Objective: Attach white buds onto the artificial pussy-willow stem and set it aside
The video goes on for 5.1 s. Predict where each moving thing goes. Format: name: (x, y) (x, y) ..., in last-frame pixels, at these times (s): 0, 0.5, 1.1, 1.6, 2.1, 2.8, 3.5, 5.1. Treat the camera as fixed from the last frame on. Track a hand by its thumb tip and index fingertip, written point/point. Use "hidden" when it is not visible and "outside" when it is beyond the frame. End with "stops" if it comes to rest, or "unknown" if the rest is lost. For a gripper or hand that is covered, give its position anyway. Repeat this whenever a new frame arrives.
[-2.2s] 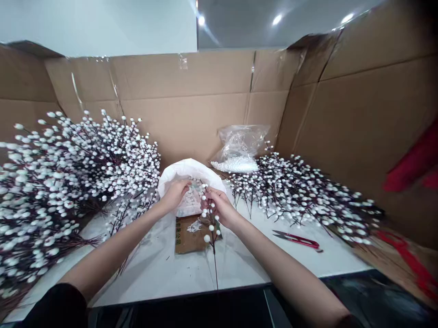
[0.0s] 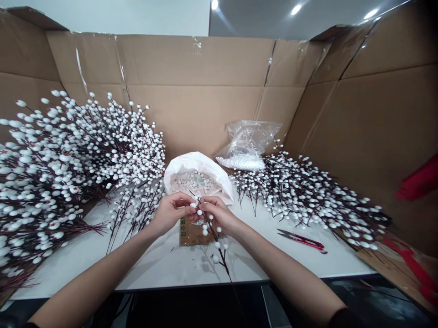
left hand: (197, 209)/(194, 204) (197, 207)/(193, 203) (198, 208)/(194, 204) (198, 210)/(194, 205) (197, 212)/(193, 208) (196, 209)/(196, 206) (205, 203)/(200, 206) unknown
right hand: (199, 207)/(203, 212) (199, 209)/(203, 214) (200, 210)/(204, 214) (199, 210)/(201, 214) (198, 212)/(200, 215) (200, 196)/(197, 198) (210, 190)/(212, 194) (215, 185)/(215, 192)

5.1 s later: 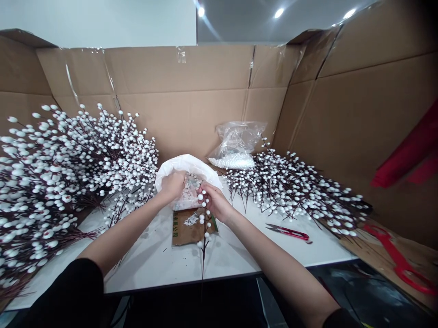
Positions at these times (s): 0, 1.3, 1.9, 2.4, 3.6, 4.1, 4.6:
artificial pussy-willow stem: (205, 228) (202, 236) stops
right hand: (201, 186)/(202, 192) (191, 200)/(194, 208) (189, 201)/(190, 211) (188, 202)/(192, 211) stops

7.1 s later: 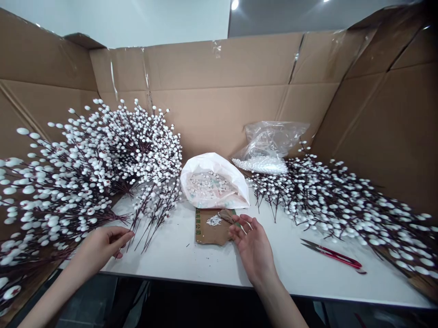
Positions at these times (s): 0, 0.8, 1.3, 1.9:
artificial pussy-willow stem: (139, 210) (147, 201) (145, 205) (145, 206)
left hand: (136, 235)/(133, 243) (146, 217)/(143, 218) (148, 221)/(139, 231) (142, 225)/(134, 236)
right hand: (251, 216)/(244, 218) (254, 228)/(253, 232) stops

